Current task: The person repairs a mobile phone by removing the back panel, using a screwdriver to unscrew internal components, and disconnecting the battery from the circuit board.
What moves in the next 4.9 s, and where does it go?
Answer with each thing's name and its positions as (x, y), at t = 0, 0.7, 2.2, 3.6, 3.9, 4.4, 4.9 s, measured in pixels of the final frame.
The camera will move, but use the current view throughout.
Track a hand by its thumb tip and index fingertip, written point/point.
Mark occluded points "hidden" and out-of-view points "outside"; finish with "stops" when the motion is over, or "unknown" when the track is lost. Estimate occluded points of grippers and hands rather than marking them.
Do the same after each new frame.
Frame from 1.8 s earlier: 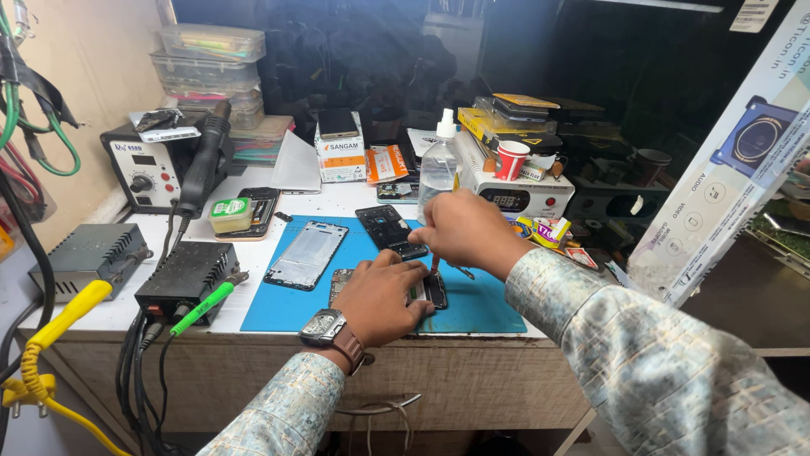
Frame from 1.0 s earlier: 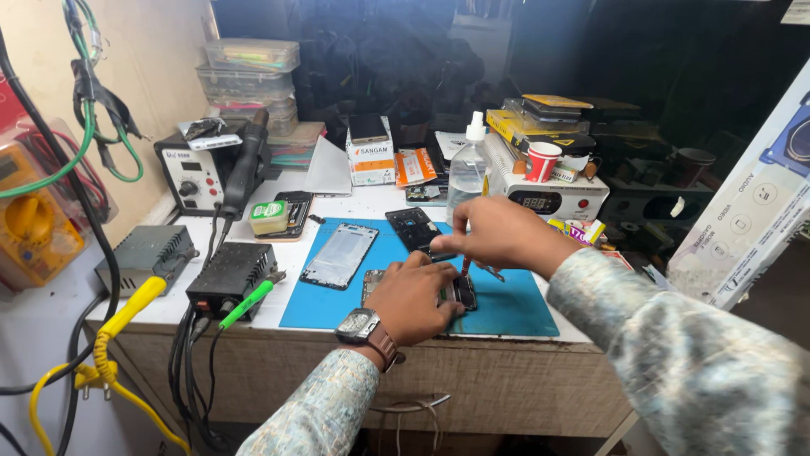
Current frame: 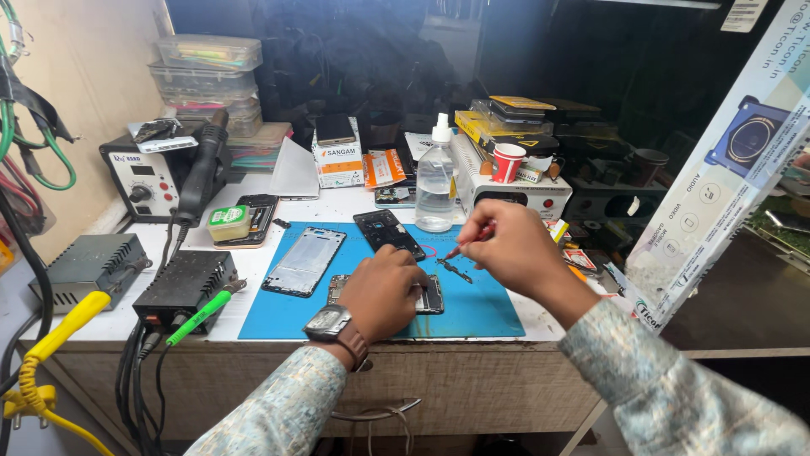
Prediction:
red precision screwdriver: (461, 248) (457, 235) (467, 219) (456, 240) (440, 240) (437, 258) (437, 255)
left hand: (414, 289)/(425, 284) (418, 293)/(429, 291) (432, 311)/(432, 256) (430, 308)/(432, 227) (429, 306)/(422, 236) (428, 305)/(422, 247) (432, 306)/(420, 268)
right hand: (467, 247)/(469, 245) (453, 223)/(458, 214) (463, 208)/(465, 188) (444, 240)/(450, 223) (430, 245)/(434, 229) (421, 241)/(443, 240) (424, 239)/(450, 240)

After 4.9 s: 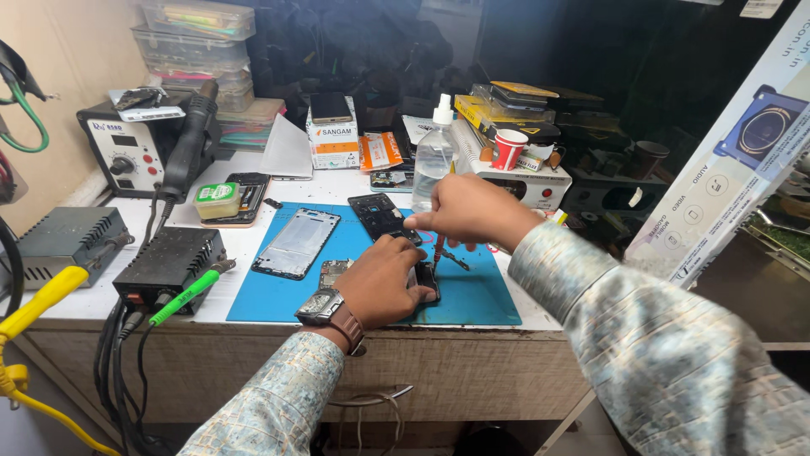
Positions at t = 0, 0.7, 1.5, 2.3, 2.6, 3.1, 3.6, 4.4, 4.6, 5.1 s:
red precision screwdriver: (439, 244) (439, 248) (442, 249) (493, 251) (489, 250) (488, 252) (488, 253) (486, 256) (486, 256) (509, 247)
opened phone with green-and-white battery: (378, 281) (379, 282) (382, 281) (387, 289) (394, 287) (394, 287) stops
small black phone speaker module: (427, 277) (427, 277) (427, 277) (427, 277) (435, 278) (435, 277) (434, 271) (333, 227) (314, 235) (384, 237)
left hand: (431, 297)/(420, 258) (434, 299)/(422, 262) (438, 308)/(427, 262) (442, 306)/(425, 263) (443, 303)/(428, 260) (440, 306)/(427, 262) (443, 294)/(425, 261) (348, 246)/(330, 217) (323, 259)/(307, 225) (390, 262)/(377, 227)
right hand: (426, 227)/(453, 230) (430, 240)/(446, 228) (434, 243)/(455, 229) (486, 246)/(487, 243) (482, 248)/(485, 244) (481, 248)/(485, 244) (482, 249)/(484, 244) (480, 252)/(485, 247) (480, 251)/(483, 247) (504, 241)/(507, 237)

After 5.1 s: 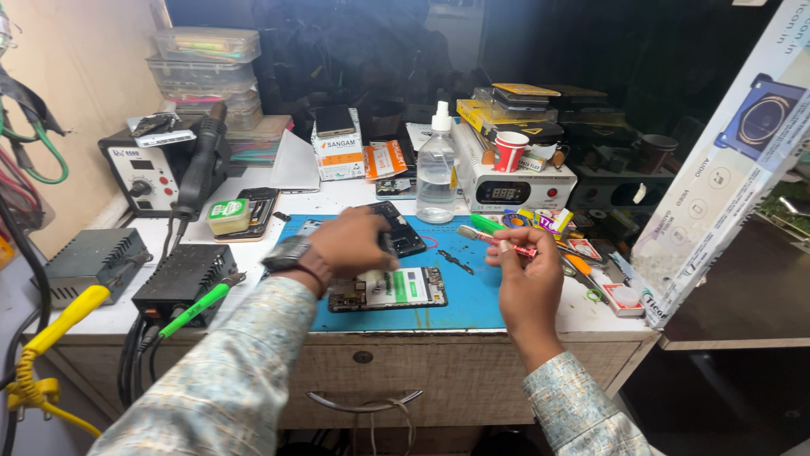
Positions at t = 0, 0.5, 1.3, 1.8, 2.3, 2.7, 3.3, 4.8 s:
red precision screwdriver: (509, 246) (528, 244) (529, 245) (530, 247) (530, 253) (526, 253) (528, 253) (460, 260)
small black phone speaker module: (386, 242) (414, 245) (468, 251) stops
left hand: (394, 265)/(381, 233) (488, 269)/(459, 241) (435, 219)/(424, 200) outside unknown
right hand: (503, 240)/(506, 235) (528, 238)/(529, 232) (528, 238)/(532, 231) (535, 242)/(539, 234) (531, 246)/(536, 238) (526, 247)/(533, 240) (527, 246)/(534, 238) (482, 266)/(471, 264)

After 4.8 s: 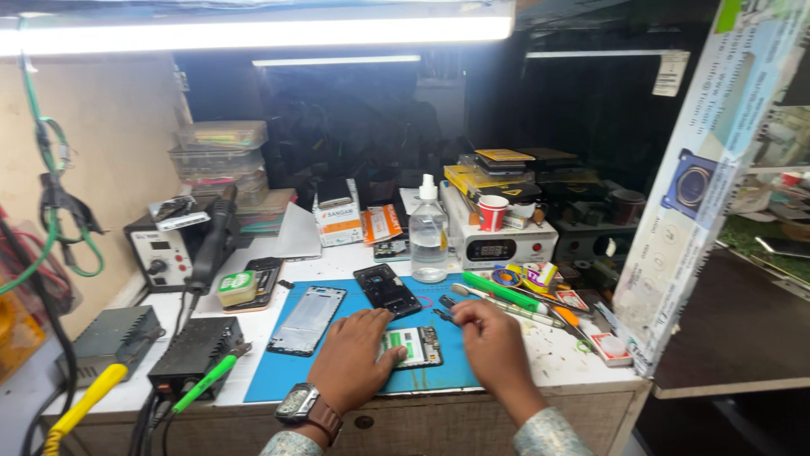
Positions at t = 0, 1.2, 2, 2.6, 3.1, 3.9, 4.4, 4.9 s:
red precision screwdriver: (448, 317) (453, 334) (453, 334) (453, 334) (453, 334) (453, 334) (453, 334) (446, 322)
right hand: (469, 320)/(459, 319) (475, 295)/(472, 287) (470, 307)/(474, 295) (468, 314)/(475, 295) (474, 322)/(483, 298) (572, 433)/(561, 331) (459, 306)/(462, 292) (446, 335)/(455, 324)

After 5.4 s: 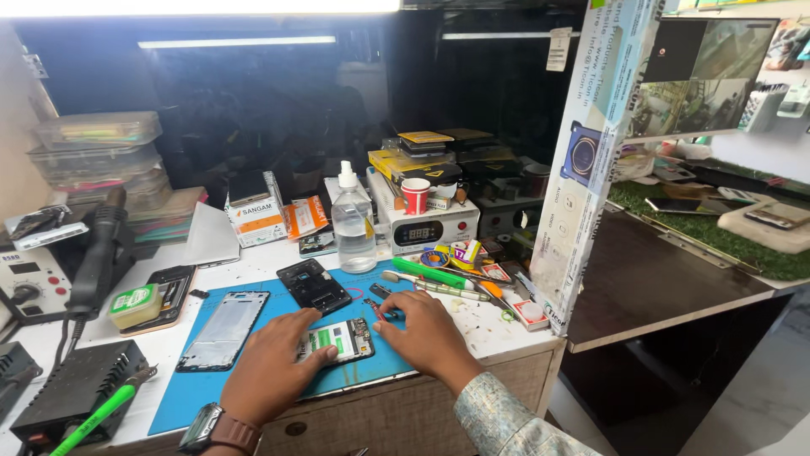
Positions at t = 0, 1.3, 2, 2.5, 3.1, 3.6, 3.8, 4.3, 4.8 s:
red precision screwdriver: (377, 313) (384, 322) (379, 301) (375, 293) (370, 307) (369, 309) (369, 309) (369, 309) hidden
opened phone with green-and-white battery: (325, 345) (328, 349) (327, 350) (331, 348) (330, 349) (332, 346) (332, 345) (335, 342) (329, 324)
left hand: (332, 350)/(318, 310) (344, 365)/(326, 320) (342, 369)/(331, 332) (344, 369)/(335, 334) (344, 371)/(333, 333) (349, 374)/(357, 314) (345, 372)/(330, 316) (343, 372)/(335, 314) (338, 318)/(331, 295)
right hand: (380, 328)/(389, 318) (393, 333)/(392, 316) (372, 281)/(367, 270) (375, 299)/(377, 273) (383, 313)/(380, 308) (369, 353)/(376, 304) (371, 356)/(375, 309) (370, 355)/(377, 311) (361, 294)/(360, 273)

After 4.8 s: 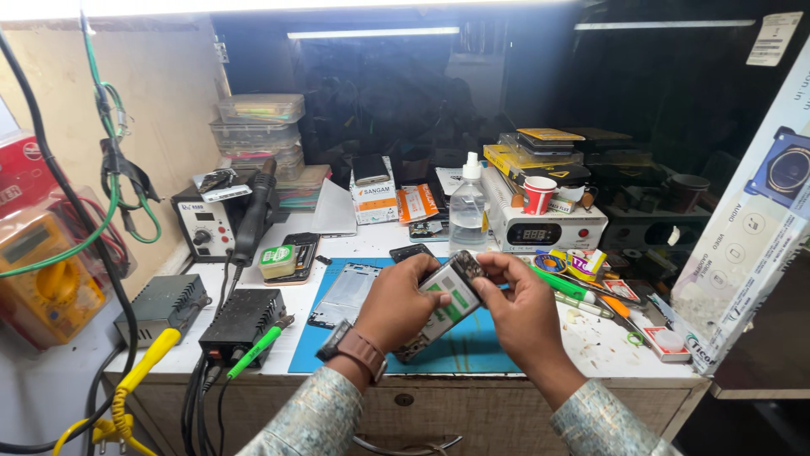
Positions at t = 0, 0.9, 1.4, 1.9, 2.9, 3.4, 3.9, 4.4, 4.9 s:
opened phone with green-and-white battery: (438, 307) (428, 286) stops
left hand: (448, 302)/(442, 278) (434, 290)/(429, 271) stops
right hand: (473, 282)/(473, 262) (428, 245)/(424, 226) (431, 250)/(430, 247) (435, 236)/(426, 230) (423, 252)/(430, 254) (417, 260)/(418, 250) (414, 258)/(421, 245) (414, 254)/(424, 251) (420, 260)/(412, 240)

